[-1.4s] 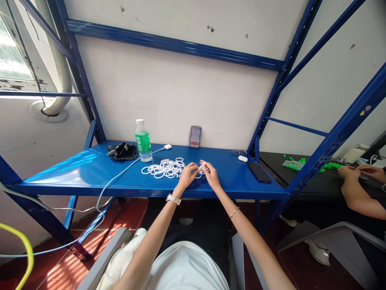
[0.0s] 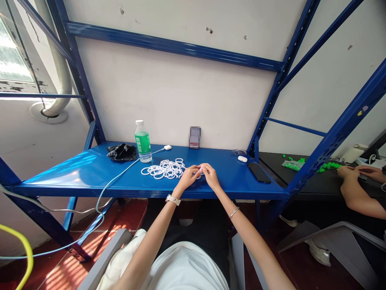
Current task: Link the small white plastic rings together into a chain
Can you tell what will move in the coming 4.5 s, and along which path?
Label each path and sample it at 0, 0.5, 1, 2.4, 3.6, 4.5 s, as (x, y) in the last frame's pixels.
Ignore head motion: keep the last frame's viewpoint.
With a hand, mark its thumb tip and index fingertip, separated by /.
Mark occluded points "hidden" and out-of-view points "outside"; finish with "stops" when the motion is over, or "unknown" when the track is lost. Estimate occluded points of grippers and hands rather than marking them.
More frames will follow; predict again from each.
left hand: (202, 170)/(201, 178) (202, 169)/(200, 178) (202, 169)/(199, 176) (202, 171)/(198, 175) (195, 164)/(194, 175) (203, 172)/(200, 169)

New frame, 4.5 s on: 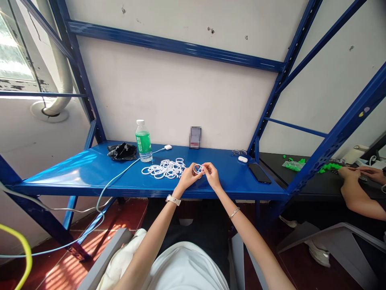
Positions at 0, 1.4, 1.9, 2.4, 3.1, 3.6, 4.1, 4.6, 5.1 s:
left hand: (203, 172)/(200, 169) (200, 168)/(202, 173) (194, 169)/(197, 169) (187, 172)/(192, 171) (186, 172)/(192, 170) (194, 167)/(200, 166) (195, 165)/(200, 165) (195, 165)/(197, 165) (198, 166)/(199, 162)
right hand: (203, 166)/(202, 167) (202, 167)/(202, 166) (205, 168)/(206, 168) (206, 170)/(205, 168) (206, 169)/(205, 168) (202, 170)/(201, 165) (197, 171)/(196, 167) (195, 174)/(195, 173) (200, 169)/(198, 168)

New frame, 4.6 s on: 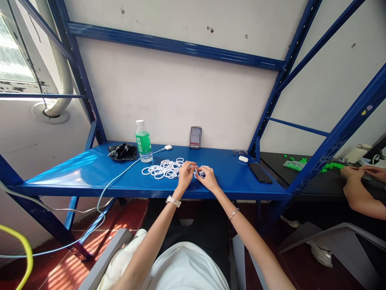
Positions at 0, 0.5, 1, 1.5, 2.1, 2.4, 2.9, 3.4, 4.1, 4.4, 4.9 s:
left hand: (195, 165)/(197, 165) (198, 166)/(199, 162) (201, 169)/(200, 161) (201, 169)/(199, 161) (201, 170)/(199, 163) (201, 170)/(200, 163) (200, 167)/(200, 167) (197, 165)/(197, 175) (203, 170)/(198, 163) stops
right hand: (195, 174)/(195, 173) (200, 169)/(198, 168) (202, 168)/(200, 167) (202, 167)/(200, 166) (203, 166)/(201, 168) (203, 167)/(201, 168) (202, 167)/(199, 165) (200, 168)/(198, 166) (204, 166)/(202, 167) (205, 165)/(203, 168) (204, 166)/(204, 170)

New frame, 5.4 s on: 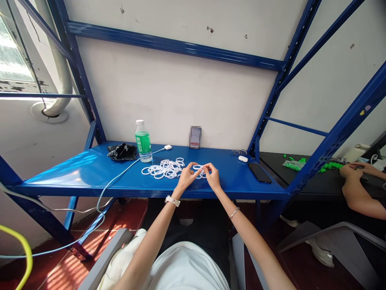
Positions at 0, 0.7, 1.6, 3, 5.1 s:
short white ring chain: hidden hidden (179, 170) (190, 174) (194, 159)
left hand: (202, 169)/(199, 166) (203, 170)/(200, 167) (184, 174)/(181, 173) (192, 174)/(190, 177) unknown
right hand: (204, 165)/(203, 169) (204, 166)/(202, 167) (207, 165)/(206, 169) (193, 174)/(189, 172) (197, 154)/(197, 156)

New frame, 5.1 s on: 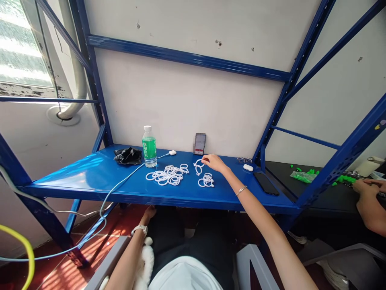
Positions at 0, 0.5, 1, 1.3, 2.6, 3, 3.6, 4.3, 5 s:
short white ring chain: (198, 167) (198, 160) (198, 166) (191, 168) (186, 168) (197, 166) (205, 174) (195, 181) (193, 181)
right hand: (202, 162)/(202, 164) (200, 154)/(202, 157) (198, 162)/(200, 161) (193, 158)/(193, 163) (191, 158)/(191, 162) (202, 166)/(202, 168) (209, 176)/(207, 178) (194, 186)/(195, 190) (198, 183)/(195, 179)

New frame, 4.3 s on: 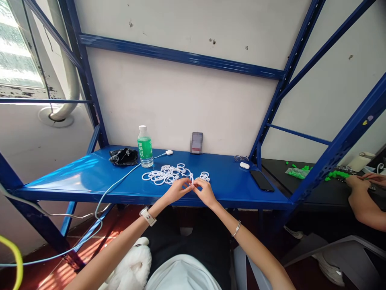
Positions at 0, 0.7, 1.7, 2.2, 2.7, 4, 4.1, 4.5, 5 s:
left hand: (195, 185)/(194, 186) (186, 176)/(184, 189) (189, 186)/(191, 173) stops
right hand: (190, 184)/(191, 189) (194, 181)/(192, 177) (193, 180)/(191, 182) (192, 181)/(191, 180) (192, 181)/(191, 179) (194, 178)/(193, 180) stops

